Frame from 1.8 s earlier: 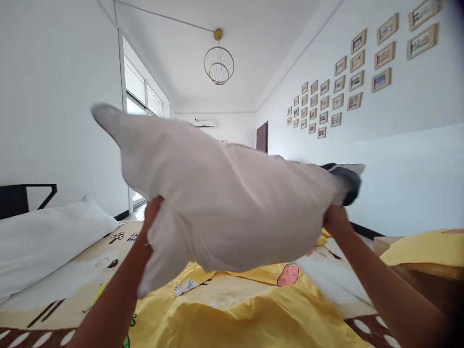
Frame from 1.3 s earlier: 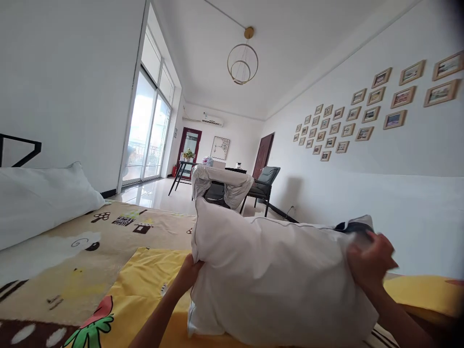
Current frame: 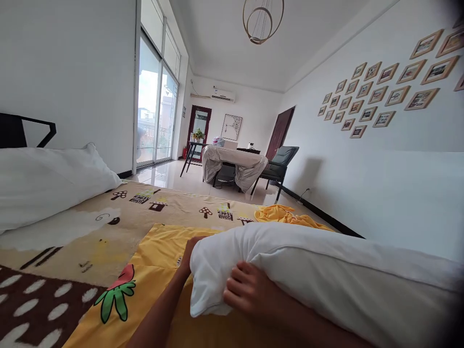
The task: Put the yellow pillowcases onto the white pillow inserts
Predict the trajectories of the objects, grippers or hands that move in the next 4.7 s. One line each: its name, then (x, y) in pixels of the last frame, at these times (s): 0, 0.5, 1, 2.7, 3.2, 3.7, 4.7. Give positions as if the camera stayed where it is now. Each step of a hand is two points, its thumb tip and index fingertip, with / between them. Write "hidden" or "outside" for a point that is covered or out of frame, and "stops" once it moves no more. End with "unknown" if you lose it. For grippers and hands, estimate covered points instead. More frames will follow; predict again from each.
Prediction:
white pillow insert: (326, 280) (316, 258) (322, 262) (319, 241) (324, 276) (308, 296) (288, 293)
left hand: (210, 245)/(210, 249) (194, 235)/(196, 230) (223, 271)/(231, 260) (219, 242)/(222, 227) (246, 266)/(225, 217) (218, 277)/(224, 250) (186, 235)/(181, 234)
right hand: (227, 288)/(233, 297) (236, 296)/(234, 248) (232, 286)/(223, 257) (274, 215)/(272, 216) (266, 223)/(270, 225) unknown

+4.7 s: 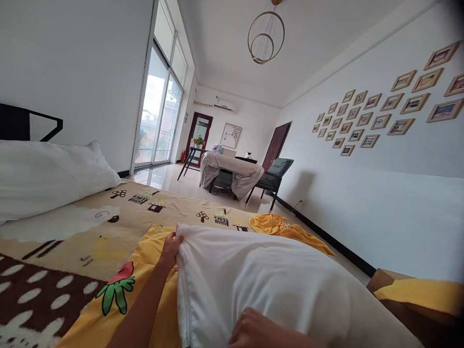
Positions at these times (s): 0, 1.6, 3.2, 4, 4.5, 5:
white pillow insert: (279, 290) (281, 294) (283, 306) (298, 287) (289, 287) (295, 292)
left hand: (186, 236)/(182, 235) (191, 233)/(188, 230) (208, 228)/(206, 233) (219, 231)/(215, 245) (217, 234)/(213, 241) (229, 237)/(222, 250)
right hand: outside (180, 304)/(188, 300) unknown

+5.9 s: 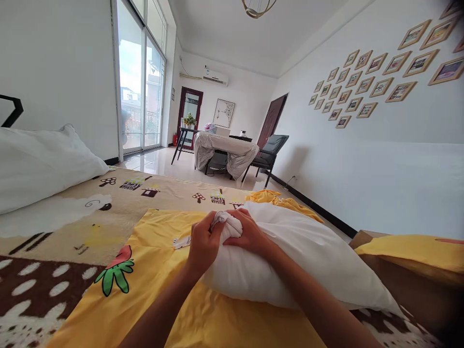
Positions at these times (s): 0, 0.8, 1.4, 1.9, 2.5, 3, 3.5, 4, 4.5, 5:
white pillow insert: (294, 256) (310, 261) (308, 261) (306, 261) stops
left hand: (224, 219)/(219, 231) (228, 241)/(216, 251) (217, 245)/(208, 250) (213, 244)/(209, 249) (207, 236)/(202, 240) (197, 229)/(197, 234) (194, 228)/(190, 233) (213, 240)/(219, 239) (221, 245)/(222, 245) (222, 252)/(223, 245)
right hand: (221, 242)/(224, 215) (272, 217)/(281, 226) (264, 216)/(272, 223) (264, 217)/(271, 224) (263, 218)/(271, 227) (263, 216)/(270, 226) (267, 212)/(263, 221) stops

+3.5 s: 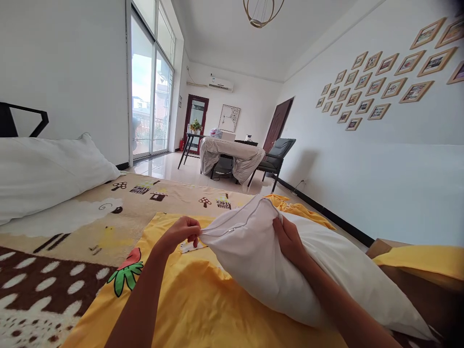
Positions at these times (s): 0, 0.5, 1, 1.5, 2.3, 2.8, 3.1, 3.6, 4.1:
white pillow insert: (313, 269) (311, 271) (312, 269) (312, 270) (311, 271) (309, 271) (309, 272) (305, 269) (302, 273)
left hand: (201, 232)/(197, 237) (220, 244)/(225, 243) (228, 249)/(228, 250) (228, 257)/(230, 249) (233, 249)/(233, 246) (224, 246)/(225, 246) (221, 245)/(219, 244) (204, 261)/(194, 256) (239, 237)/(228, 224)
right hand: (273, 218)/(270, 227) (272, 219)/(270, 229) (271, 219)/(270, 229) (271, 219)/(269, 230) (270, 221)/(268, 230) (269, 219)/(268, 229) (271, 218)/(270, 229) (264, 219)/(266, 229) (246, 233)/(255, 242)

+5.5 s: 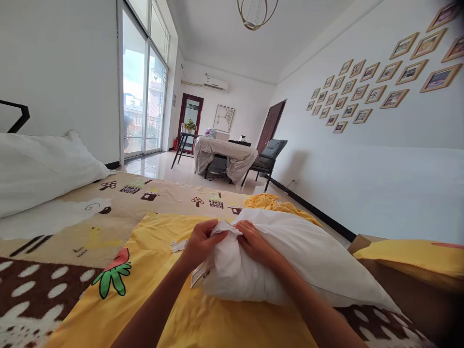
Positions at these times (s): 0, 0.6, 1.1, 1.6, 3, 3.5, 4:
white pillow insert: (290, 259) (300, 240) (334, 230) (371, 219) (281, 245) (273, 238) (267, 232)
yellow strawberry-print pillowcase: (203, 304) (203, 304) (203, 304) (203, 304) hidden (191, 275) (192, 274)
left hand: (229, 231)/(219, 239) (218, 276)/(222, 265) (227, 292)/(231, 275) (229, 296)/(235, 278) unknown
right hand: (236, 234)/(229, 232) (283, 207)/(285, 212) unknown

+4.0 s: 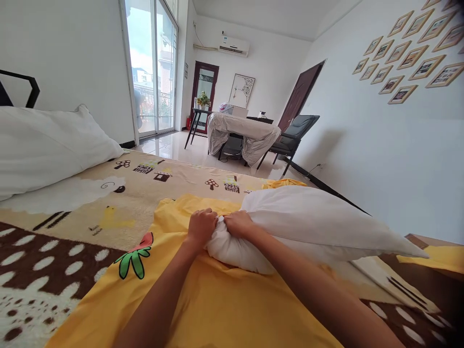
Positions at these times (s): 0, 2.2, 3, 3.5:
white pillow insert: (297, 227) (315, 247) (314, 242) (304, 255)
yellow strawberry-print pillowcase: (207, 288) (212, 319) (211, 317) (195, 296)
left hand: (215, 217)/(214, 222) (226, 249)/(212, 256) (237, 241)/(224, 250) (227, 262)/(234, 265)
right hand: (227, 223)/(226, 224) (244, 270)/(231, 251) (246, 272)/(237, 276) (229, 211)/(219, 204)

